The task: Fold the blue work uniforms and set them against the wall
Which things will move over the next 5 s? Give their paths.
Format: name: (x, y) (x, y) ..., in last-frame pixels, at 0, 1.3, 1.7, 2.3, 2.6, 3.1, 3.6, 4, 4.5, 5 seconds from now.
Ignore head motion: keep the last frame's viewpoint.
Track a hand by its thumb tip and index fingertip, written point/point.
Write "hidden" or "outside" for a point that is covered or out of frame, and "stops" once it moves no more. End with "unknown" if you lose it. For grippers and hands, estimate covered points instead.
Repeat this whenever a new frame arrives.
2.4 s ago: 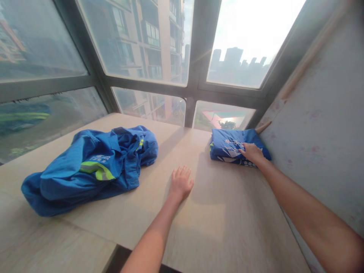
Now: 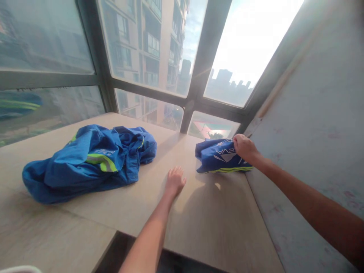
blue work jacket with reflective stripes: (222, 155) (192, 208) (195, 226) (198, 202) (187, 214) (193, 214) (194, 190) (186, 189) (191, 192) (197, 193)
right hand: (235, 140)/(234, 143) (218, 214)/(216, 207) (212, 235)/(203, 231) (232, 150)/(228, 144) (195, 199)/(196, 190) (222, 179)/(217, 177) (247, 158)/(247, 154) (196, 197)/(196, 188) (236, 204)/(233, 201) (197, 236)/(194, 226)

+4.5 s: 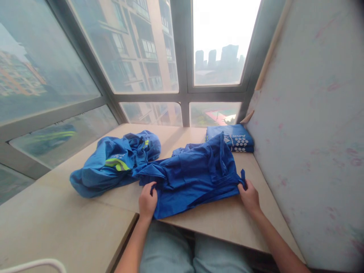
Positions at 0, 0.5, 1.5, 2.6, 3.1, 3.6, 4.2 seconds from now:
left hand: (154, 188)/(157, 183) (179, 204)/(184, 195) (193, 206)/(196, 203) (195, 207)/(199, 203) (195, 210)/(198, 207) (198, 211)/(198, 209) (198, 210)/(200, 212)
right hand: (239, 183)/(238, 181) (199, 213)/(195, 205) (200, 203)/(198, 204) (202, 204)/(200, 205) (200, 208)/(200, 210) (201, 206)/(200, 209) (203, 205)/(202, 208)

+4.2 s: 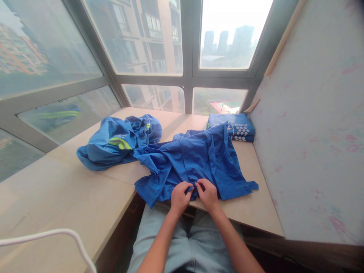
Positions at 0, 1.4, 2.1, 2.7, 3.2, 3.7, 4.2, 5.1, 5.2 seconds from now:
left hand: (192, 188)/(194, 189) (181, 186)/(188, 175) (190, 177)/(194, 176) (194, 181)/(196, 180) (193, 180)/(195, 180) (192, 180)/(195, 181) (177, 175)/(180, 176) (189, 171)/(187, 167) (188, 169)/(187, 166)
right hand: (197, 184)/(196, 186) (195, 175)/(190, 171) (196, 177)/(193, 178) (198, 178)/(196, 178) (199, 178)/(197, 177) (199, 179)/(197, 179) (210, 175)/(207, 173) (193, 170)/(190, 169) (192, 171)/(190, 169)

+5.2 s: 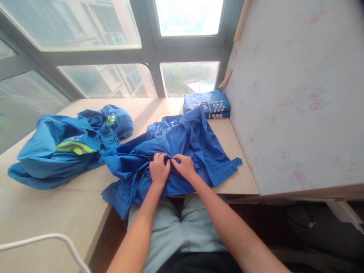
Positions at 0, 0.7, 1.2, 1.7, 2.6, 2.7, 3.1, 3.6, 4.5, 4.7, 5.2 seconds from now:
left hand: (169, 160)/(168, 157) (171, 157)/(173, 156) (174, 156)/(175, 156) (170, 158)/(173, 155) (168, 149)/(163, 142) (168, 150)/(165, 146) (165, 152)/(167, 147) (170, 152)/(170, 149) (170, 153)/(170, 154) stops
right hand: (173, 160)/(171, 159) (174, 158)/(173, 155) (176, 155)/(175, 155) (191, 144)/(188, 148) (170, 144)/(168, 144) (171, 147)/(169, 145) (171, 152)/(168, 147) (175, 150)/(171, 149) (174, 151)/(172, 152) (175, 152)/(171, 150) (173, 153)/(170, 152)

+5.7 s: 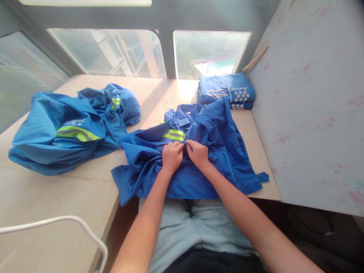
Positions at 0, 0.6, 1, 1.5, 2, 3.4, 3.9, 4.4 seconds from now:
blue work jacket with reflective stripes: (188, 153) (185, 160) (184, 165) (184, 167) (184, 168) (185, 155) (191, 163) (169, 158)
left hand: (182, 148)/(184, 147) (160, 142)/(168, 136) (175, 161)/(181, 161) (189, 150)/(187, 145) (186, 149)/(188, 152) (131, 123)/(132, 116) (176, 171)/(165, 152) (154, 151)/(146, 141)
right hand: (188, 144)/(185, 142) (227, 115)/(223, 114) (224, 144)/(220, 141) (192, 147)/(192, 147) (191, 150)/(188, 148) (316, 59)/(314, 54) (201, 147)/(202, 138) (179, 152)/(177, 145)

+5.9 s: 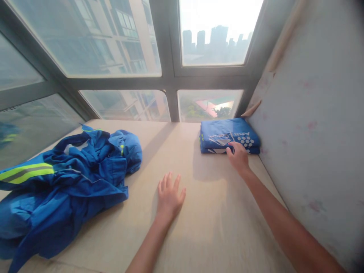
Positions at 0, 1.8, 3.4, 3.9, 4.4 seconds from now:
blue work jacket with reflective stripes: (229, 134) (202, 142) hidden hidden (181, 227)
right hand: (228, 149)/(227, 145) outside/(256, 15) (236, 228)/(224, 199) unknown

